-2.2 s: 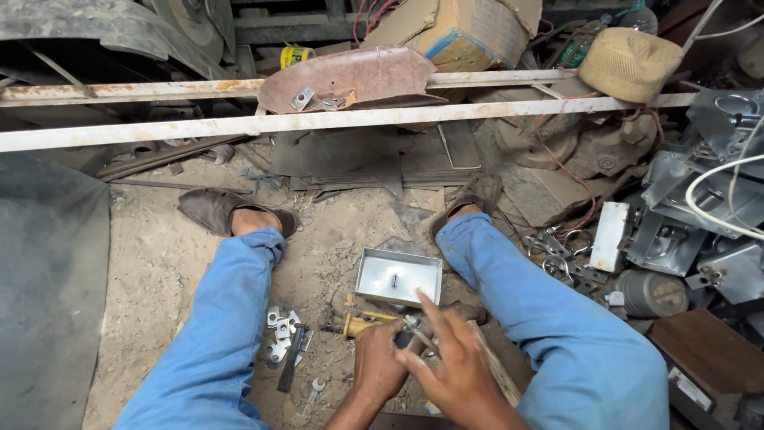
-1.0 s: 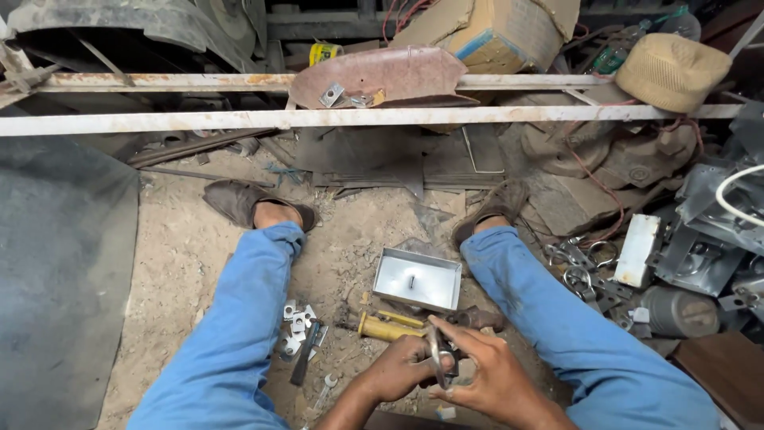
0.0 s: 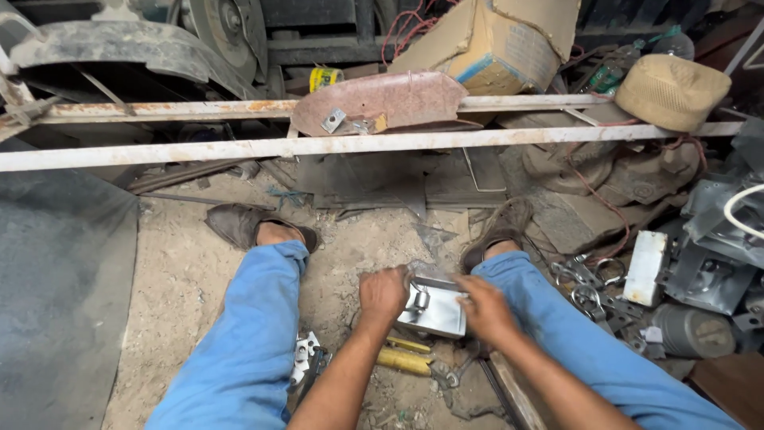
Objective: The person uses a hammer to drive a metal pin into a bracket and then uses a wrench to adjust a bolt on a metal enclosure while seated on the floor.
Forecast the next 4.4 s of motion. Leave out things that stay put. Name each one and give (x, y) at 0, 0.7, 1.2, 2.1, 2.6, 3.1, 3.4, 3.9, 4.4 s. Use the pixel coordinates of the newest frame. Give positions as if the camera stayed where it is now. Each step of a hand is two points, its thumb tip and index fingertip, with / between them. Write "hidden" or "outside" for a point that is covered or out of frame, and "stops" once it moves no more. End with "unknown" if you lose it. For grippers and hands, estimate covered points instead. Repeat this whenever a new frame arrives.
wooden-handled hammer: (501, 373) (512, 358) (477, 322) (481, 305) (477, 304) (472, 302) (479, 307) (451, 309) (452, 310)
right hand: (458, 301)/(452, 276) (509, 371)/(520, 369) (467, 333)/(470, 334) (475, 321)/(478, 316) (477, 323)/(484, 311) (474, 321)/(481, 309) (468, 326)/(478, 313) (454, 332)/(466, 331) (447, 326)/(462, 326)

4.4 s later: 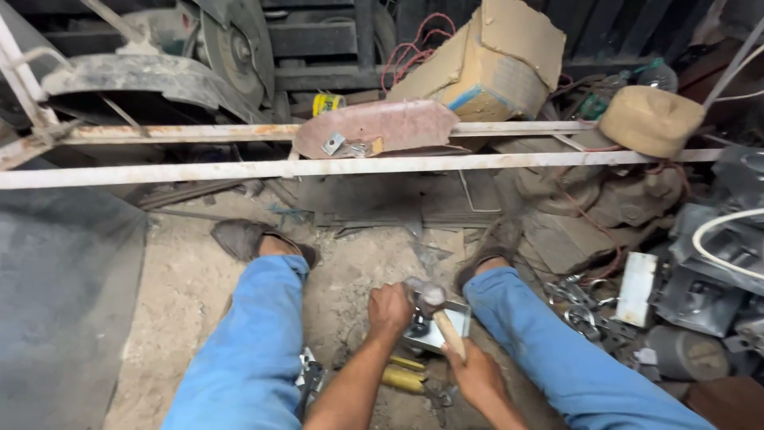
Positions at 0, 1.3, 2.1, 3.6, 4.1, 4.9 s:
shiny rectangular metal enclosure: (436, 325) (436, 325) (447, 325) (428, 314) (411, 322) (411, 322)
wooden-handled hammer: (444, 324) (460, 327) (495, 382) (502, 385) (498, 390) (515, 392)
left hand: (408, 286)/(402, 291) (411, 292)/(408, 295) (472, 351)/(422, 279) (424, 370)/(429, 318) (417, 354)/(427, 328) (409, 381)/(417, 342)
right hand: (443, 341)/(457, 341) (460, 347)/(470, 346) (489, 401)/(507, 395) (416, 388)/(456, 340) (483, 396)/(502, 354) (508, 397)/(510, 370)

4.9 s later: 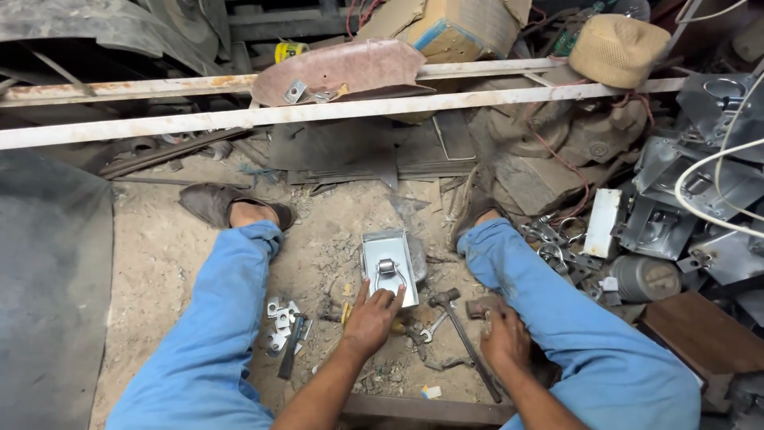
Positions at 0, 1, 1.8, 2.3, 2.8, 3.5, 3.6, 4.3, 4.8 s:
long silver wrench: (434, 326) (434, 336) (445, 318) (482, 276) (430, 272) (412, 265) stops
left hand: (393, 324)/(399, 288) (379, 327)/(378, 310) (387, 325)/(378, 297) (402, 315)/(402, 285) (394, 315)/(400, 282) (393, 309)/(399, 280) stops
right hand: (487, 333)/(489, 309) (446, 326)/(444, 324) (446, 319)/(437, 308) (475, 283)/(478, 273) (440, 282)/(440, 276) (420, 276)/(421, 274) (418, 277)/(420, 277) (418, 261)/(417, 255) (423, 259)/(426, 260)

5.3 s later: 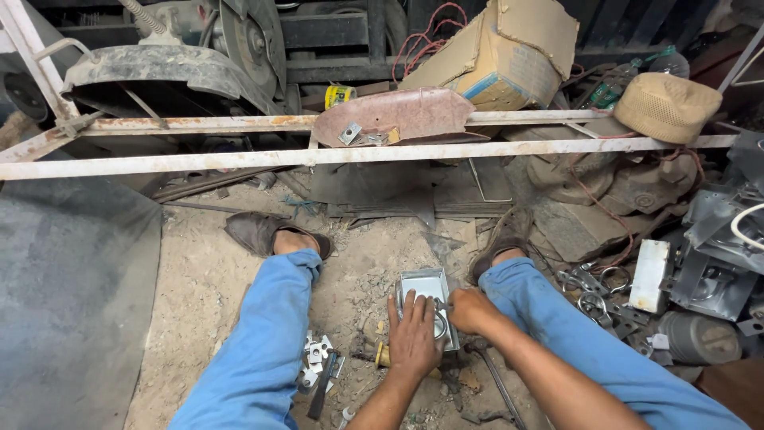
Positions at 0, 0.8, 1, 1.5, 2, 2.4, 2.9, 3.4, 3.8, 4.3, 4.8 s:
chrome ring handle with pivot: (437, 320) (438, 317) (437, 317) (432, 313) (434, 301) stops
long silver wrench: (445, 306) (447, 305) (448, 308) (450, 317) (455, 317) (454, 307) (448, 311) (443, 316) (446, 321) (446, 300) (442, 296)
left hand: (446, 339)/(428, 298) (439, 341)/(419, 307) (435, 343)/(418, 305) (433, 333)/(418, 307) (434, 313)/(418, 302) (437, 299)/(423, 296) (435, 296)/(423, 286) (430, 287)/(426, 280) (424, 290)/(426, 285) (431, 290)/(422, 284) (432, 288)/(425, 280)
right hand: (452, 310)/(451, 303) (458, 319)/(453, 316) (453, 319)/(451, 318) (430, 343)/(451, 308) (430, 359)/(452, 307) (450, 321)/(448, 306) (431, 354)/(451, 314) (427, 366)/(447, 307) (451, 337)/(442, 315) (452, 296)/(453, 300) (432, 334)/(445, 313)

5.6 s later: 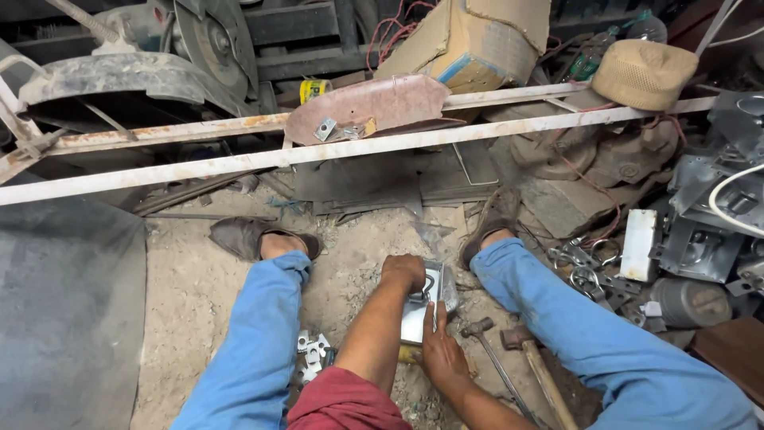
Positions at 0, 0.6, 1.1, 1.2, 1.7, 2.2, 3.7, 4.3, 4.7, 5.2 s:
chrome ring handle with pivot: (424, 288) (428, 287) (428, 284) (432, 284) (426, 281) (428, 286) (427, 309) (422, 303) stops
long silver wrench: (434, 315) (445, 288) (437, 287) (438, 289) (445, 307) (444, 298) (462, 263) (476, 391) stops
left hand: (416, 280)/(416, 274) (418, 276)/(414, 271) (422, 281)/(415, 273) (425, 275)/(420, 273) (426, 276)/(418, 272) (423, 285)/(420, 277) (437, 346)/(442, 322) (422, 337)/(428, 320) (422, 338)/(429, 317) (420, 336)/(427, 314)
right hand: (420, 357)/(435, 305) (450, 293)/(452, 284) (434, 305)/(439, 298) (423, 316)/(436, 302) (426, 357)/(443, 293) (459, 316)/(451, 303) (480, 294)/(473, 268) (501, 366)/(497, 359) (518, 373)/(514, 360) (501, 347)/(508, 343)

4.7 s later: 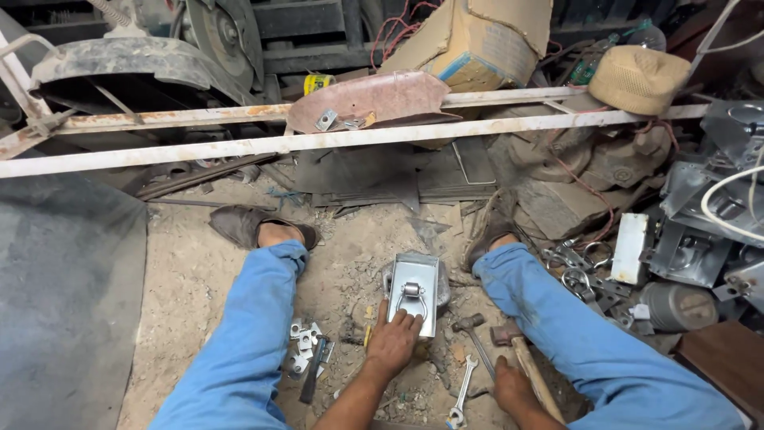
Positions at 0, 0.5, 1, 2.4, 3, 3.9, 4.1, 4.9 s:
chrome ring handle with pivot: (412, 300) (412, 300) (412, 300) (412, 300) (412, 300) (412, 300) (412, 300) (418, 280)
small metal-handled hammer: (480, 348) (480, 329) (439, 312) (436, 305) (453, 291) (436, 310) (437, 297) (464, 346)
left hand: (411, 336)/(418, 316) (409, 334)/(417, 313) (412, 335)/(418, 320) (413, 337)/(417, 327) (416, 337)/(417, 325) (419, 339)/(420, 331) (418, 337)/(418, 331) (403, 263)/(412, 252)
right hand: (505, 376)/(502, 364) (488, 349)/(496, 345) (457, 329)/(461, 336) (452, 333)/(449, 342) (473, 324)/(470, 340) (455, 328)/(453, 326) (459, 322)/(455, 320) (478, 375)/(478, 348)

